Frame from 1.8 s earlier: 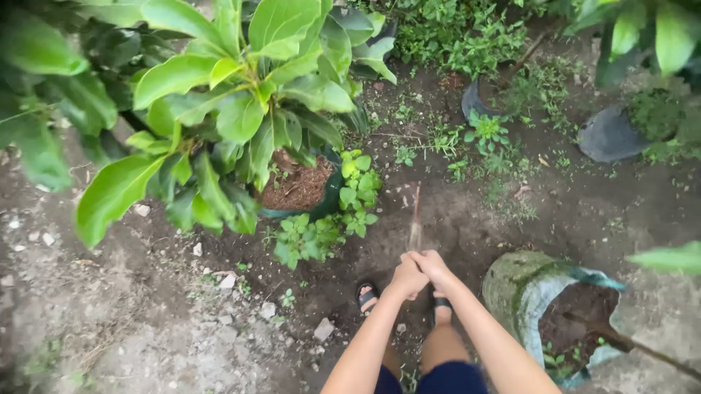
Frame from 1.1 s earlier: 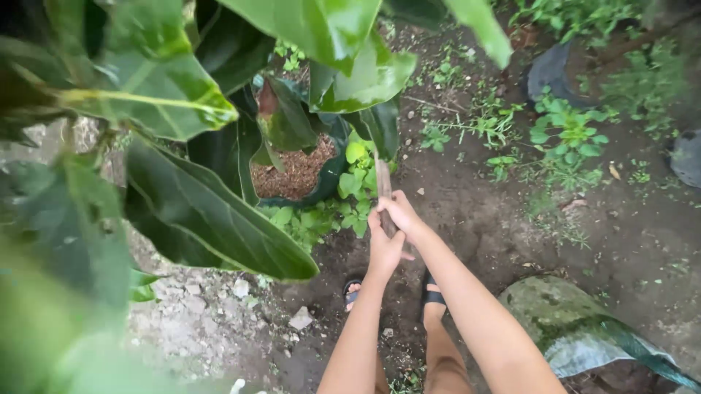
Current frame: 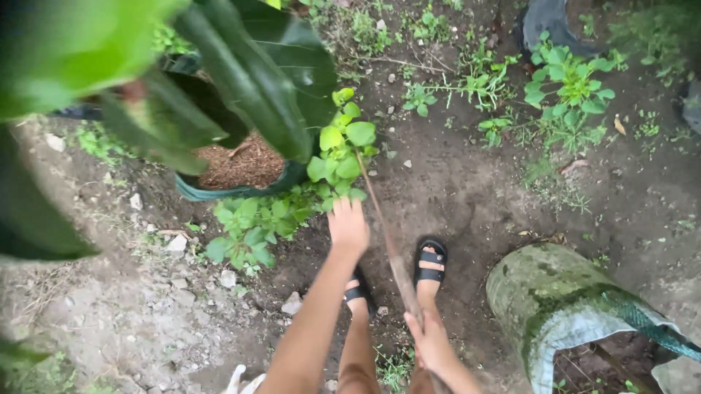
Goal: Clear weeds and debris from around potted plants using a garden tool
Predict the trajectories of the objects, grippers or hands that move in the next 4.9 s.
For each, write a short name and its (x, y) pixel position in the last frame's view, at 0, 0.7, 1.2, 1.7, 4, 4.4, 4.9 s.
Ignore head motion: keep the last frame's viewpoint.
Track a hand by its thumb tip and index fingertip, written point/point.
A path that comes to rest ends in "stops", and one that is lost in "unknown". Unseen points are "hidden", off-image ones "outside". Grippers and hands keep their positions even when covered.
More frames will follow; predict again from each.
wooden-handled garden hoe: (394, 258) (407, 254) (422, 195) (433, 200) (396, 234) (385, 253) (387, 230)
light green broadleaf weed: (343, 151) (340, 143) (343, 148) (342, 155) (344, 219) stops
left hand: (362, 223)/(355, 199) (318, 182)/(321, 180) (319, 182)/(314, 181) (325, 192)/(312, 186) (399, 222)/(406, 232) (384, 244)/(390, 254) (388, 220)/(394, 230)
right hand: (408, 314)/(409, 318) (422, 319)/(425, 318) (422, 259)/(436, 234) (430, 273)/(448, 240) (416, 314)/(418, 290) (412, 327)/(414, 321) (405, 315)/(411, 298)

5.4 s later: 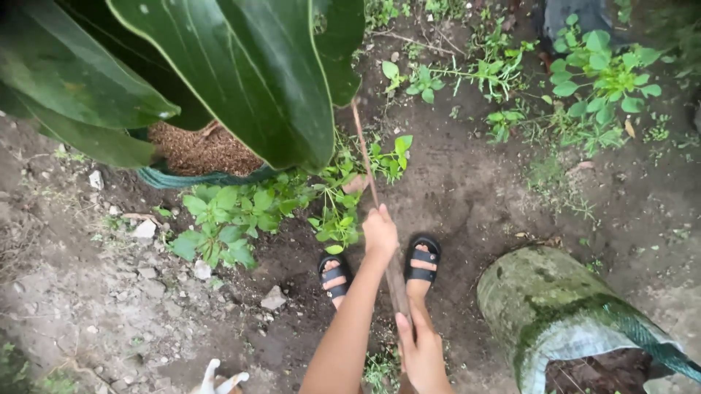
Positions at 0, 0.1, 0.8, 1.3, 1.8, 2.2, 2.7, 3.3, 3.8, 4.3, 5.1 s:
wooden-handled garden hoe: (380, 219) (385, 210) (389, 202) (364, 288) (429, 282) (428, 346) (397, 358) (465, 361) (302, 292) (376, 282) (373, 297)
light green broadleaf weed: (342, 205) (342, 205) (342, 205) (322, 216) (342, 245) (342, 245) (352, 254) (400, 278) (357, 295) stops
bushy long-stemmed green weed: (225, 223) (225, 223) (225, 223) (225, 223) (225, 223) (225, 223) (225, 223) (225, 223) (225, 223) (314, 214) (311, 212)
dry brown leaf: (356, 184) (356, 184) (356, 184) (359, 196) (418, 250) stops
left hand: (382, 205)/(383, 217) (386, 200)/(389, 212) (392, 191)/(392, 202) (370, 279)/(370, 289) (404, 301)/(410, 308) (448, 371)/(443, 372) (378, 364)/(384, 361) (361, 310)/(357, 310) (347, 306)/(333, 293) (281, 232)/(271, 210) (374, 303)/(346, 288)
right hand: (401, 315)/(400, 296) (405, 316)/(409, 292) (400, 299)/(400, 282) (392, 368)/(399, 346) (432, 355)/(428, 351) outside outside outside (351, 370)/(347, 327) (410, 354)/(421, 333) (446, 393)/(451, 349)

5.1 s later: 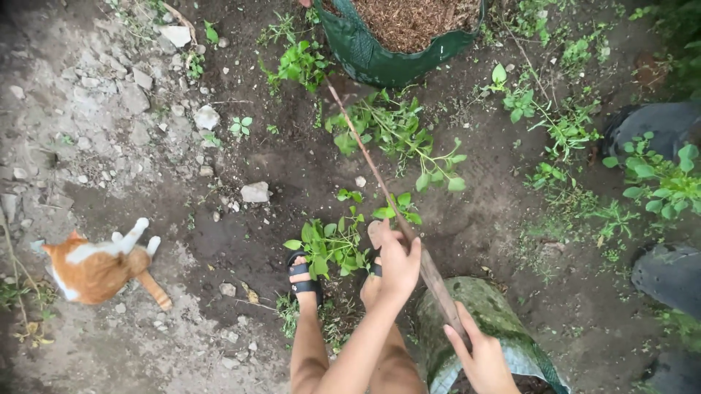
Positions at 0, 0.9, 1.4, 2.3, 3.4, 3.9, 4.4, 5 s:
wooden-handled garden hoe: (410, 235) (441, 268) (405, 253) (391, 179) (390, 241) (402, 178) (401, 227) (375, 138)
bushy long-stemmed green weed: (400, 134) (425, 146) (412, 126) (412, 126) (414, 130) (416, 127) (405, 134) (403, 139)
small bright green weed: (300, 63) (300, 63) (300, 63) (307, 36) (322, 32) stops
left hand: (417, 239)/(385, 218) (450, 271)/(423, 254) (417, 260)/(408, 248) (402, 185)/(386, 183) (405, 263)/(388, 251) (430, 207)/(392, 180) (415, 258)/(389, 236) (387, 179)/(370, 168)
right hand: (449, 332)/(458, 301) (459, 332)/(469, 319) (444, 334)/(451, 309) (414, 237)/(417, 236) (419, 321)/(424, 323) (419, 241)/(426, 249) (421, 297)/(420, 301) (397, 203)/(408, 218)

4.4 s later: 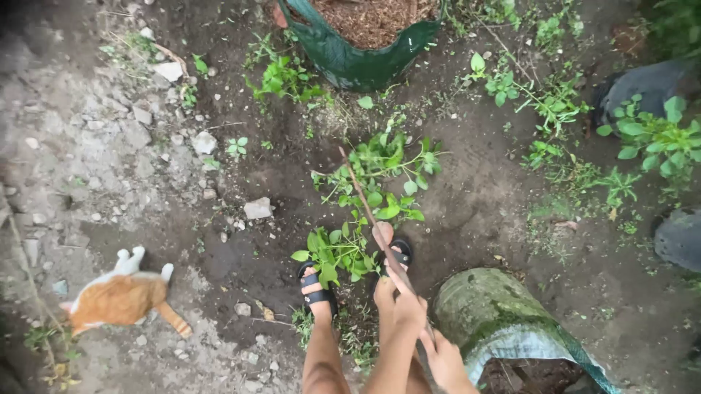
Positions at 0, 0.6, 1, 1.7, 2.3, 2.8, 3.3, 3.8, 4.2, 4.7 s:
wooden-handled garden hoe: (392, 260) (342, 189) (295, 125) (361, 253) (321, 174) (358, 225) (267, 129) (357, 246) (417, 304) (409, 271)
bushy long-stemmed green weed: (383, 166) (386, 168) (386, 168) (386, 168) (386, 168) (386, 168) (386, 168) (386, 168) (407, 178) (397, 209)
small bright green weed: (283, 78) (283, 78) (283, 78) (282, 142) (261, 109) (279, 154) (275, 184) (310, 186) (354, 236) (354, 236)
dry brown leaf: (382, 233) (382, 233) (382, 233) (382, 233) (382, 233) (382, 233) (382, 233) (382, 233) (400, 232) (389, 237)
left hand: (411, 290)/(381, 271) (362, 225)/(346, 214) (306, 254)/(310, 250) (308, 264)/(319, 266) (309, 270)/(319, 273) (318, 262)/(327, 266) (316, 262)/(328, 265) (307, 305)/(317, 314) (360, 337)/(368, 332) (365, 360)/(366, 355)
right hand: (421, 331)/(423, 333) (372, 249)/(388, 259) (312, 187)/(333, 198) (389, 306)/(403, 328) (344, 235)/(360, 247) (379, 287)/(395, 301) (290, 185)/(310, 193) (379, 308)/(389, 316) (436, 381)/(437, 388) (407, 321)/(411, 326)

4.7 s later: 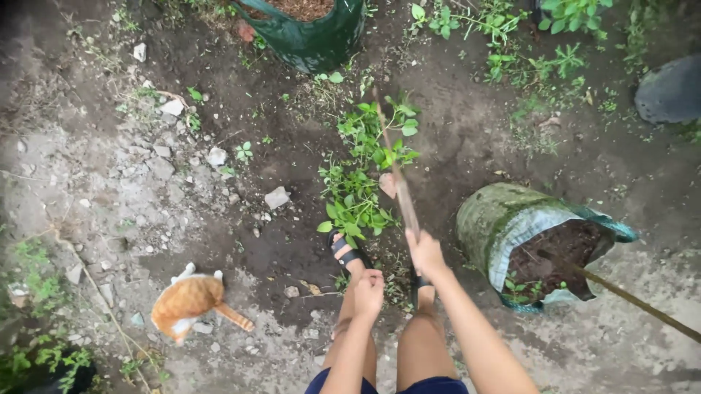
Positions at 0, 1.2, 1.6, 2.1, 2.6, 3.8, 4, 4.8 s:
wooden-handled garden hoe: (401, 186) (417, 233) (394, 294) (410, 269) (407, 104) (363, 116) (357, 99) (369, 101)
light green broadleaf weed: (354, 208) (351, 184) (341, 213) (342, 232) stops
bushy long-stemmed green weed: (375, 131) (357, 164) (353, 223) (351, 231) stops
left hand: (380, 277)/(381, 275) (422, 271)/(434, 282) (410, 334)/(424, 346) (437, 348)/(419, 328) (397, 304)/(383, 300) (386, 296)/(388, 292) (386, 294)/(389, 290) (390, 299)/(395, 293)
right hand: (408, 229)/(417, 239) (427, 284)/(430, 292) (418, 350)/(419, 353) (435, 342)/(436, 348) (415, 154)/(421, 170) (399, 180)/(407, 189) (390, 151)/(404, 162) (400, 142)/(411, 163)

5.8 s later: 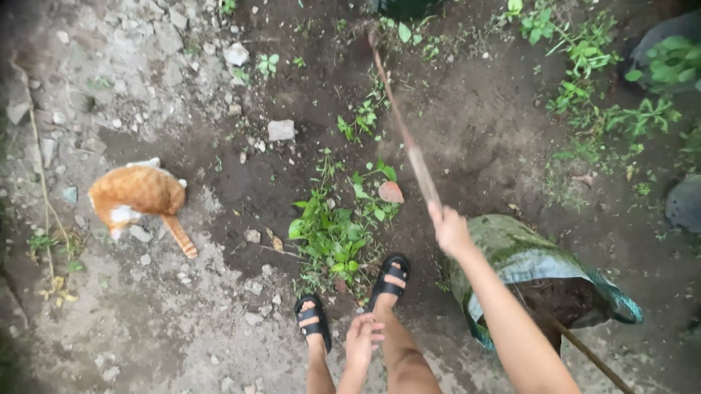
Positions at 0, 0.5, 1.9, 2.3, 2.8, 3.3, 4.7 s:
wooden-handled garden hoe: (414, 151) (385, 167) (418, 228) (393, 294) (391, 373) outside outside
light green broadleaf weed: (329, 233) (329, 233) (329, 233) (329, 233) (339, 281) (332, 324) (332, 324)
bushy long-stemmed green weed: (337, 234) (337, 234) (337, 234) (337, 234) (351, 290) (344, 341) (344, 341)
left hand: (370, 324)/(376, 319) (363, 329)/(368, 323) (335, 371)/(342, 364) outside outside outside outside
right hand: (432, 206)/(438, 226) (409, 231)/(416, 252) (417, 276)/(413, 295) (392, 351)/(399, 358) outside outside outside

